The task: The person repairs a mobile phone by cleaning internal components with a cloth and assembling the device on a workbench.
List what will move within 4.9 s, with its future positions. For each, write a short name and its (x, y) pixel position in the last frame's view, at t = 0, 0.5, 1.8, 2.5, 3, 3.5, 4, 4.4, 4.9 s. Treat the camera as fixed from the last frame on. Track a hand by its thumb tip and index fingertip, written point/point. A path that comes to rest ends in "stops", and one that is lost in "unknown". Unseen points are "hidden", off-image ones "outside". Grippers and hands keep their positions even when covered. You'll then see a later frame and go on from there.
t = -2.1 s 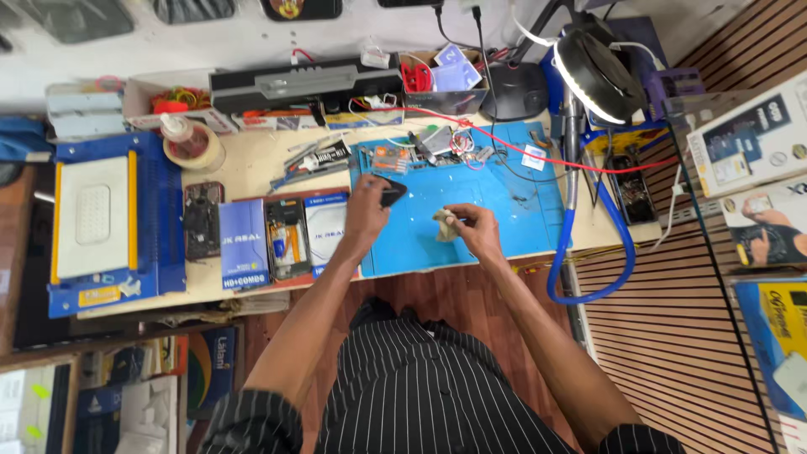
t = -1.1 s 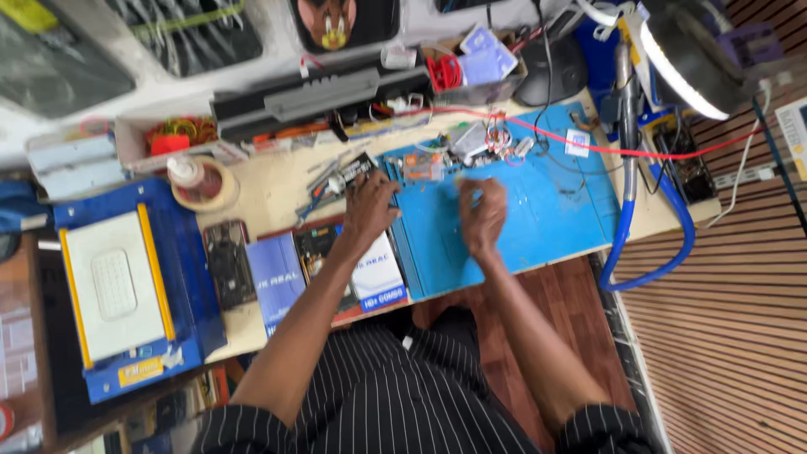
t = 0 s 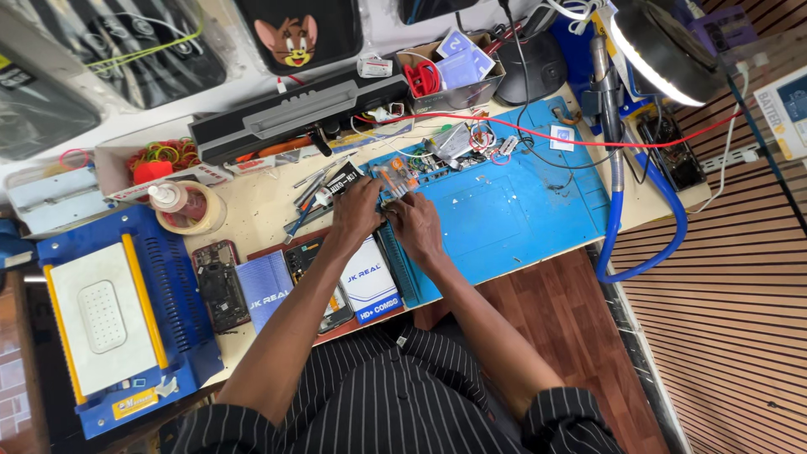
small crumpled beige cloth: (391, 208) (400, 209) (520, 151) (457, 190) (519, 174) (512, 179) (499, 195) (436, 236) (457, 235)
left hand: (381, 216)/(380, 187) (381, 206)/(394, 178) (417, 178)/(429, 168) (404, 194)/(421, 183) (384, 224)/(389, 217) (378, 225)/(383, 218) (386, 230)/(384, 214) (377, 227)/(382, 216) (375, 226)/(377, 225)
right hand: (395, 212)/(392, 209) (407, 209)/(405, 208) (517, 160)/(520, 163) (454, 203)/(449, 199) (518, 168)/(512, 170) (505, 172)/(506, 176) (501, 180)/(503, 185) (452, 226)/(447, 229) (459, 230)/(456, 232)

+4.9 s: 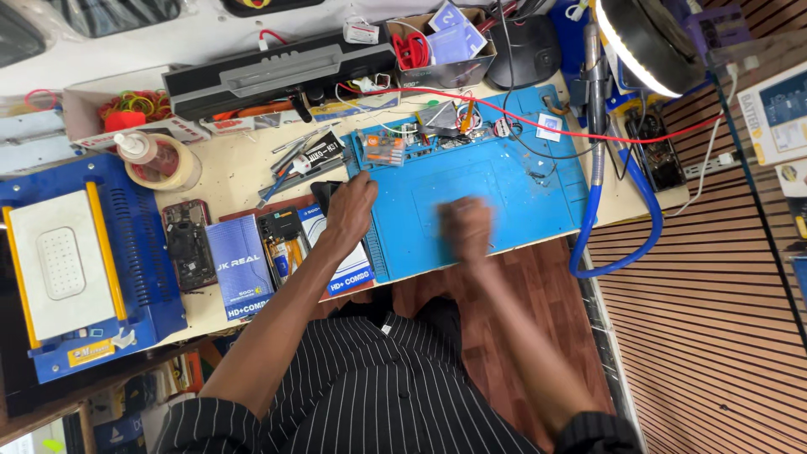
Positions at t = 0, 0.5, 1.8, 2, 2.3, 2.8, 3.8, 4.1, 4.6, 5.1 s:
small crumpled beige cloth: (445, 214) (497, 204) (500, 232) (527, 197) (560, 163) (507, 142) (511, 145) (518, 141) (555, 119) (535, 140)
left hand: (364, 196)/(367, 195) (368, 197)/(371, 193) (380, 197)/(381, 193) (389, 190)/(391, 188) (479, 155)/(497, 149) (485, 106)/(507, 101) (484, 169)/(500, 148) (482, 191)/(506, 160) (475, 189)/(502, 163) (486, 187)/(498, 164)
right hand: (447, 210)/(444, 212) (497, 193)/(492, 198) (516, 227)/(514, 226) (527, 206)/(522, 202) (548, 169)/(545, 160) (520, 125)/(513, 126) (535, 140)/(534, 131) (543, 139)/(538, 126) (544, 136)/(541, 124) (546, 147)/(543, 138)

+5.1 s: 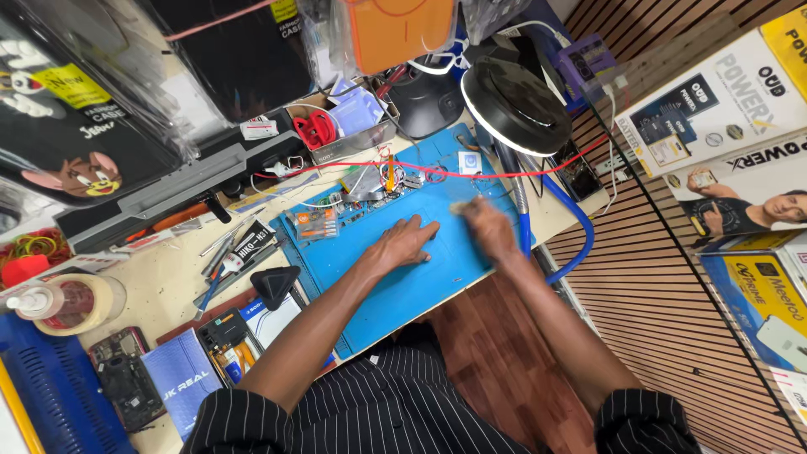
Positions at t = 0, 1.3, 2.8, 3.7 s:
small crumpled beige cloth: (458, 208) (421, 220) (462, 212) hidden
left hand: (426, 262)/(431, 235) (422, 262)/(429, 233) (398, 241)/(403, 222) (290, 272)/(290, 254)
right hand: (470, 212)/(464, 205) (440, 218)/(436, 210) (468, 221)/(466, 208) (363, 230)/(362, 231)

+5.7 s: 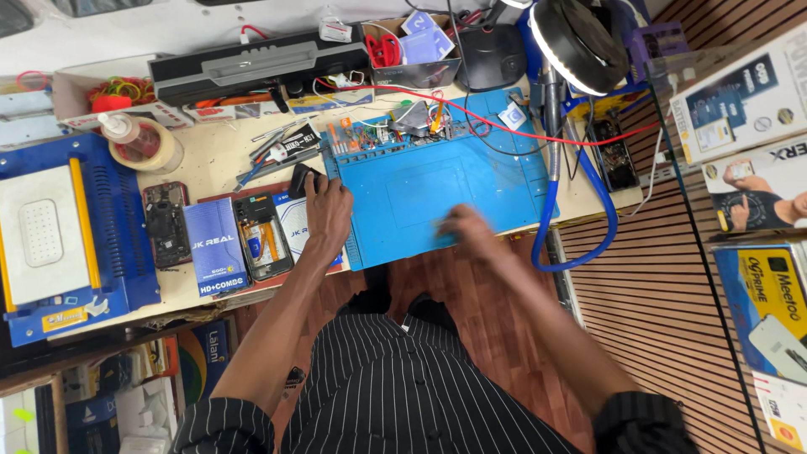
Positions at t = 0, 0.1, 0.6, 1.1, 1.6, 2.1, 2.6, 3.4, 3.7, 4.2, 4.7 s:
small crumpled beige cloth: (444, 230) (497, 210) (502, 211) (493, 218) (549, 205) (521, 192) (426, 187) (218, 141) stops
black triangular plastic piece: (303, 179) (303, 179) (303, 179) (303, 179) (303, 179) (303, 179) (303, 179) (305, 186) (275, 180) (263, 172) (263, 172)
white and blue JK Real box: (300, 233) (300, 233) (300, 233) (300, 233) (300, 233) (300, 233) (300, 233) (300, 233) (300, 233) (319, 230) (402, 206)
left hand: (341, 205)/(341, 198) (337, 204)/(340, 198) (339, 205)/(343, 200) (348, 209)/(345, 204) (420, 218)/(420, 212) (454, 248)/(463, 243) (441, 247)/(432, 241) (309, 205)/(293, 183) (268, 198)/(268, 179) (290, 227)/(284, 206) (340, 234)/(285, 197)
right hand: (445, 234)/(436, 230) (489, 217)/(480, 212) (498, 224)/(490, 216) (511, 230)/(501, 221) (559, 206)/(559, 195) (527, 187)/(529, 183) (428, 181)/(424, 177) (364, 212)/(348, 198) (343, 227)/(334, 211) (323, 230)/(342, 201) (411, 203)/(415, 197)

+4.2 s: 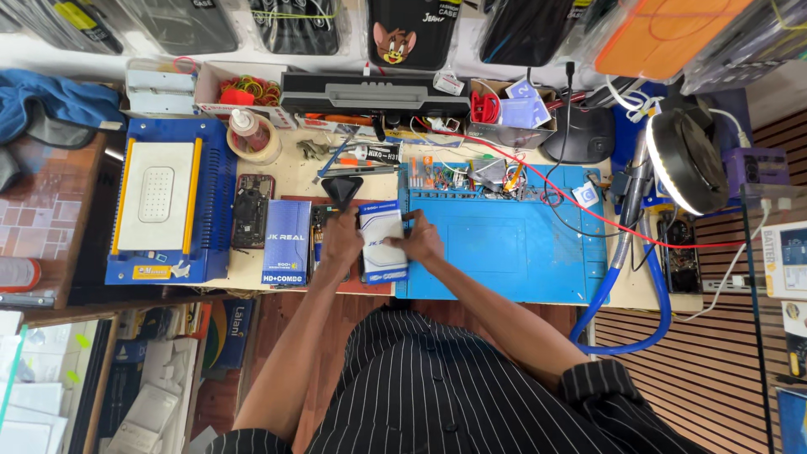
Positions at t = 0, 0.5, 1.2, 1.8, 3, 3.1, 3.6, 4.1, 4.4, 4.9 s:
white and blue JK Real box: (382, 241) (462, 241) (513, 243) (520, 236) (525, 240) (525, 240) (525, 240) (511, 226) (515, 227) (516, 214)
black phone with cracked screen: hidden (384, 240) (463, 242) (474, 232) (477, 236) (476, 235) (472, 235) (475, 235) (480, 236) (478, 222)
left hand: (357, 230)/(357, 210) (400, 250)/(363, 203) (458, 226)/(449, 203) (469, 224)/(456, 198) (464, 235)/(455, 204) (465, 235)/(455, 204) (463, 233)/(451, 203) (466, 233)/(453, 207) (470, 233)/(455, 207) (468, 227)/(453, 203)
right hand: (385, 242)/(408, 221) (471, 240)/(475, 237) (526, 243)/(532, 232) (528, 280)/(533, 249) (534, 289)/(545, 256) (537, 290)/(546, 257) (539, 272)/(550, 250) (509, 245)/(535, 214) (517, 236)/(536, 213) (528, 221)/(542, 207)

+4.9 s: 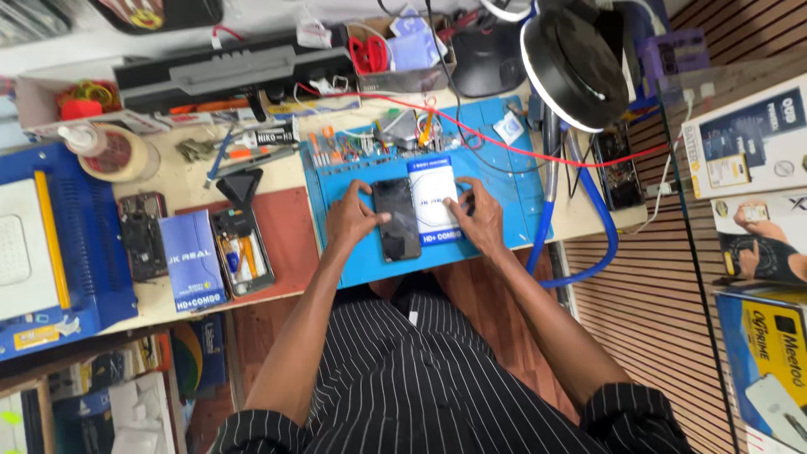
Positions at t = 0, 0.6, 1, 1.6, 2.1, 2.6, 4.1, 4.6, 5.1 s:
white and blue JK Real box: (436, 201) (461, 187) stops
black phone with cracked screen: (396, 219) (379, 230) (379, 230) (379, 230) (379, 230) (379, 230) (379, 230) (379, 230) (430, 238)
blue screen separator machine: (44, 250) (44, 250) (44, 250) (32, 206) (81, 191) (88, 166) stops
left hand: (391, 225)/(370, 201) (353, 211)/(340, 206) (83, 295)/(77, 291) outside outside (179, 318)/(190, 310) (619, 81)/(612, 75) (532, 139)/(528, 136) (427, 232)/(413, 205)
right hand: (448, 208)/(460, 189) (396, 230)/(409, 220) (154, 345)/(134, 321) (48, 344)/(43, 324) (77, 364)/(85, 340) (222, 338)/(232, 325) (653, 4)/outside (619, 70)/(626, 56) (433, 227)/(451, 217)

